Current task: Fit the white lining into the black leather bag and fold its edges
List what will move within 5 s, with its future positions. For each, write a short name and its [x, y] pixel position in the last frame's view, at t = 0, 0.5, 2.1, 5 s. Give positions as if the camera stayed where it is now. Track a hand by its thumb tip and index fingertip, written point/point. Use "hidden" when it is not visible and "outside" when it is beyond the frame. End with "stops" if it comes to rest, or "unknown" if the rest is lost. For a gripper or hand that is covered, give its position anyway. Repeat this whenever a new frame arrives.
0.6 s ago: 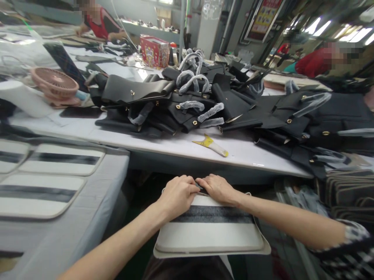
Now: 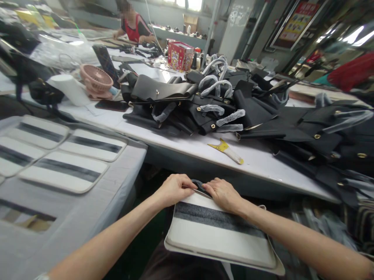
left hand: [193, 191]/[198, 190] [189, 192]/[193, 190] [189, 179]/[186, 184] [263, 258]/[252, 260]
right hand: [204, 187]/[205, 192] [195, 186]/[194, 194] [204, 193]/[196, 185] unknown

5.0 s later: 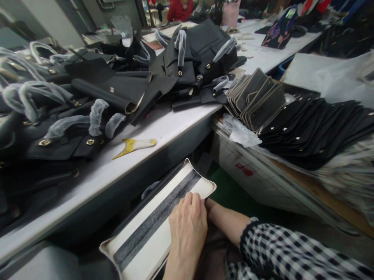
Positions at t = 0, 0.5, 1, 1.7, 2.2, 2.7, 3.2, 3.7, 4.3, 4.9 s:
left hand: [200, 200]/[199, 207] [198, 201]/[198, 208] [198, 199]/[199, 205] [197, 203]/[198, 206] [187, 227]/[188, 229] [180, 228]/[182, 234] [178, 228]/[177, 228] [173, 246]/[178, 242] [155, 261]/[157, 266] outside

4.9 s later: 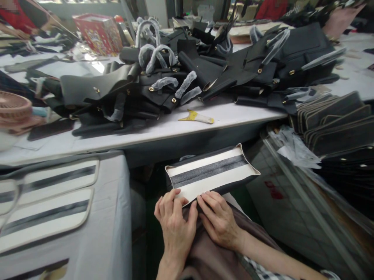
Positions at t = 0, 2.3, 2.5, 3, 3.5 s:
left hand: [191, 203]/[187, 202] [155, 192]/[162, 185] [181, 200]/[166, 178] [195, 189]/[201, 163] [217, 197]/[230, 159]
right hand: [206, 214]/[199, 198] [200, 219]/[190, 204] [206, 214]/[199, 199] [212, 211]/[204, 199] [267, 192]/[260, 181]

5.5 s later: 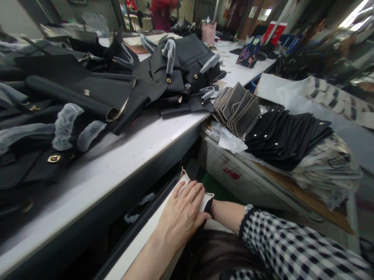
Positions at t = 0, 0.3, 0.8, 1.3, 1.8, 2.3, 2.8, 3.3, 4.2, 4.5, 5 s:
black leather bag with white striped lining panel: [157, 232] [154, 232] [157, 231] [156, 235] [158, 231] [157, 229] [155, 230] [153, 230] [154, 228] [155, 224] [152, 228]
yellow forked scraper tool: hidden hidden hidden hidden [225, 199] [222, 200] [222, 199] [220, 198] [218, 199] [217, 198] [211, 204]
left hand: [212, 216]/[206, 189] [212, 215]/[206, 189] [212, 216]/[213, 197] [214, 217]/[215, 197] [211, 216]/[215, 195] [211, 219]/[212, 194] [212, 219]/[210, 193] [212, 222]/[209, 193] [211, 221]/[208, 192] [210, 221]/[207, 194] [203, 218]/[204, 190]

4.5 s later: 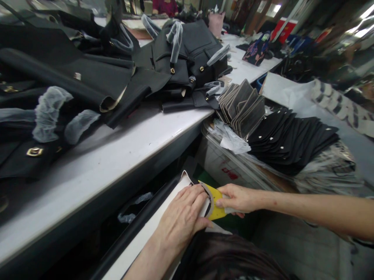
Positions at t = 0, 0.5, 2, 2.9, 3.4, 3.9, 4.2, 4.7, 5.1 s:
black leather bag with white striped lining panel: [152, 232] [149, 237] [159, 260] [162, 237] [167, 235] [168, 227] [170, 227] [172, 230] [174, 228]
yellow forked scraper tool: [219, 203] [213, 209] [239, 278] [217, 191] [194, 171] [169, 173] [167, 174] [180, 174] [189, 174]
left hand: [213, 230]/[211, 200] [206, 226]/[209, 195] [216, 204]/[212, 195] [176, 177]/[176, 172] [179, 177]/[184, 177] [178, 175]/[182, 185] [177, 176]/[180, 189] [182, 177]/[187, 184] [187, 182]/[184, 172]
right hand: [215, 204]/[220, 207] [205, 205]/[211, 215] outside [210, 195]/[203, 186] [191, 172]/[184, 186] [191, 186]/[186, 187] [195, 193]/[191, 192] [199, 197]/[192, 202] unknown

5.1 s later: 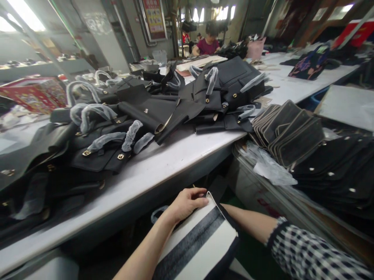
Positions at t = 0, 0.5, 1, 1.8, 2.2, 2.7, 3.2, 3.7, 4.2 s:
black leather bag with white striped lining panel: [193, 243] [193, 242] [193, 241] [194, 241] [194, 238] [195, 239] [189, 249] [185, 251] [185, 249]
yellow forked scraper tool: [212, 194] [225, 197] [213, 189] [214, 188] [215, 191] [216, 194] [219, 204] [221, 210] [225, 188]
left hand: [209, 202]/[208, 191] [209, 201]/[196, 181] [208, 199]/[199, 182] [206, 198]/[207, 200] [206, 198]/[206, 201] [207, 198]/[206, 202] [205, 192]/[207, 207] [207, 199]/[212, 198] [207, 197]/[209, 193]

